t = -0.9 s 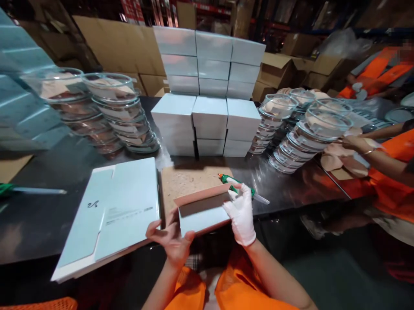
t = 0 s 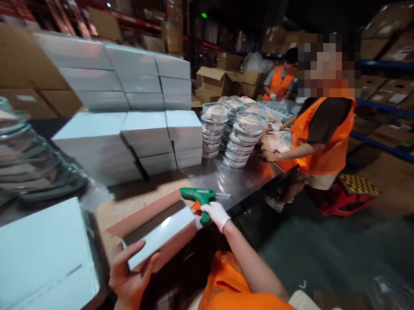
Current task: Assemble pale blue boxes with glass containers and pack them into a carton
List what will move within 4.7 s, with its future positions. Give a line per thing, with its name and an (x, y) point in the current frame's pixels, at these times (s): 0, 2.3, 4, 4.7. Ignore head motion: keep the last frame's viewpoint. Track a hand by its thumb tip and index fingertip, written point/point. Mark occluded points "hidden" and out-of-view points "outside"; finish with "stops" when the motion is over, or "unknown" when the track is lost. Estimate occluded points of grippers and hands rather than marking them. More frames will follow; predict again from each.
pale blue box: (158, 234) (166, 254) (167, 257) (169, 261)
green hot glue gun: (199, 200) (210, 196) (200, 193) (201, 194)
left hand: (156, 245)/(143, 246) (149, 253)/(137, 253) (146, 255)/(134, 253) (154, 252)/(147, 251)
right hand: (201, 208)/(202, 211) (204, 215)/(204, 221) (198, 194)/(207, 203) (178, 242)/(168, 231)

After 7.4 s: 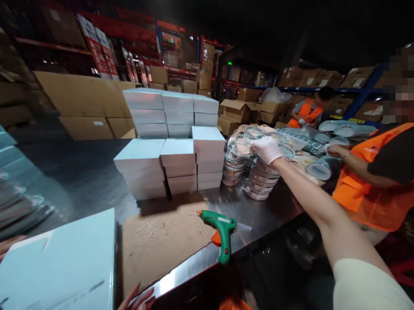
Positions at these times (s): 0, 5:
pale blue box: (58, 267) (12, 299)
right hand: (253, 146)/(251, 144) (258, 231)/(254, 219)

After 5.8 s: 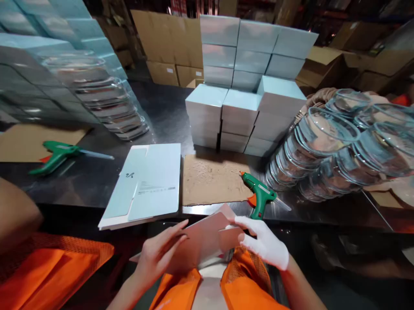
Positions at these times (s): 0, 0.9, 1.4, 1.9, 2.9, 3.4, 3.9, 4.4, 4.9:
green hot glue gun: (260, 192) (260, 192) (260, 192) (257, 190) (246, 236) (256, 226) (275, 203) (253, 183) (256, 190)
pale blue box: (197, 241) (229, 221) (228, 227) (216, 229) (221, 229) (220, 230) (217, 227) (222, 232) (220, 242)
right hand: (236, 236)/(227, 221) (248, 245)/(262, 207) (246, 220)/(254, 210) (253, 203)/(262, 207) (235, 244)/(238, 243) (244, 234)/(250, 237) (261, 210)/(256, 213) (252, 198)/(252, 194) (245, 240)/(232, 211)

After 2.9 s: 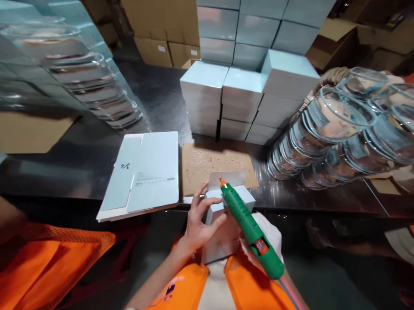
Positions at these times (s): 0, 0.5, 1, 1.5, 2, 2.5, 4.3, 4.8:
green hot glue gun: (251, 228) (261, 218) (280, 194) (257, 173) (261, 180) stops
pale blue box: (223, 220) (222, 220) (219, 216) (225, 222) (224, 233) (222, 234) (279, 166) (232, 188)
round glass container: (341, 113) (341, 113) (341, 113) (341, 113) (341, 113) (341, 113) hidden (232, 179)
left hand: (221, 211)/(219, 202) (220, 215)/(216, 205) (210, 212)/(206, 202) (214, 215)/(210, 205) (211, 217)/(202, 202) (213, 218)/(210, 213) (267, 185)/(253, 153) (222, 213)/(205, 179)
right hand: (237, 233)/(241, 232) (247, 224)/(253, 226) (264, 199)/(259, 202) (255, 188)/(255, 184) (249, 231)/(235, 201) (242, 225)/(234, 206) unknown

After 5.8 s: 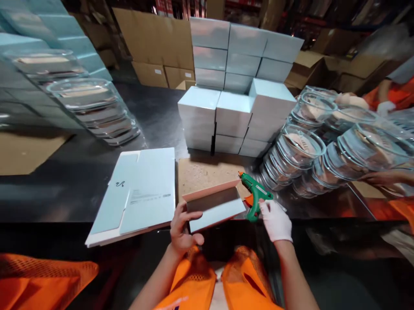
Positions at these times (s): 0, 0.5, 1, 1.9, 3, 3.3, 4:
green hot glue gun: (256, 192) (270, 194) (271, 198) (272, 205) (252, 188) stops
pale blue box: (213, 209) (208, 226) (226, 221) (221, 229) (216, 237) (219, 238) (234, 91)
left hand: (203, 237)/(197, 215) (199, 222)/(190, 214) (222, 218)/(219, 210) (213, 220)/(205, 212) (210, 222)/(205, 219) (206, 216)/(201, 214) (175, 209)/(159, 186)
right hand: (256, 197)/(258, 206) (262, 207)/(265, 210) unknown

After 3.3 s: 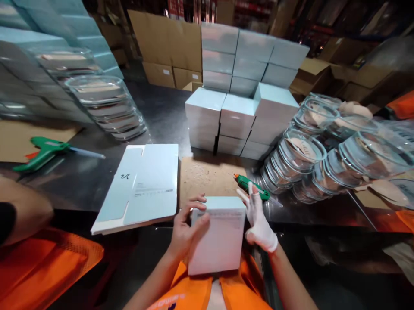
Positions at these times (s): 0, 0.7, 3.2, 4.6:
pale blue box: (217, 235) (241, 97) stops
pale blue box: (141, 186) (141, 186) (221, 228) (223, 221)
left hand: (206, 213)/(201, 211) (177, 203)/(164, 181) (212, 248)/(206, 224) (216, 216)/(215, 209)
right hand: (250, 236)/(250, 188) (241, 118)/(244, 97) (241, 218)/(250, 206) unknown

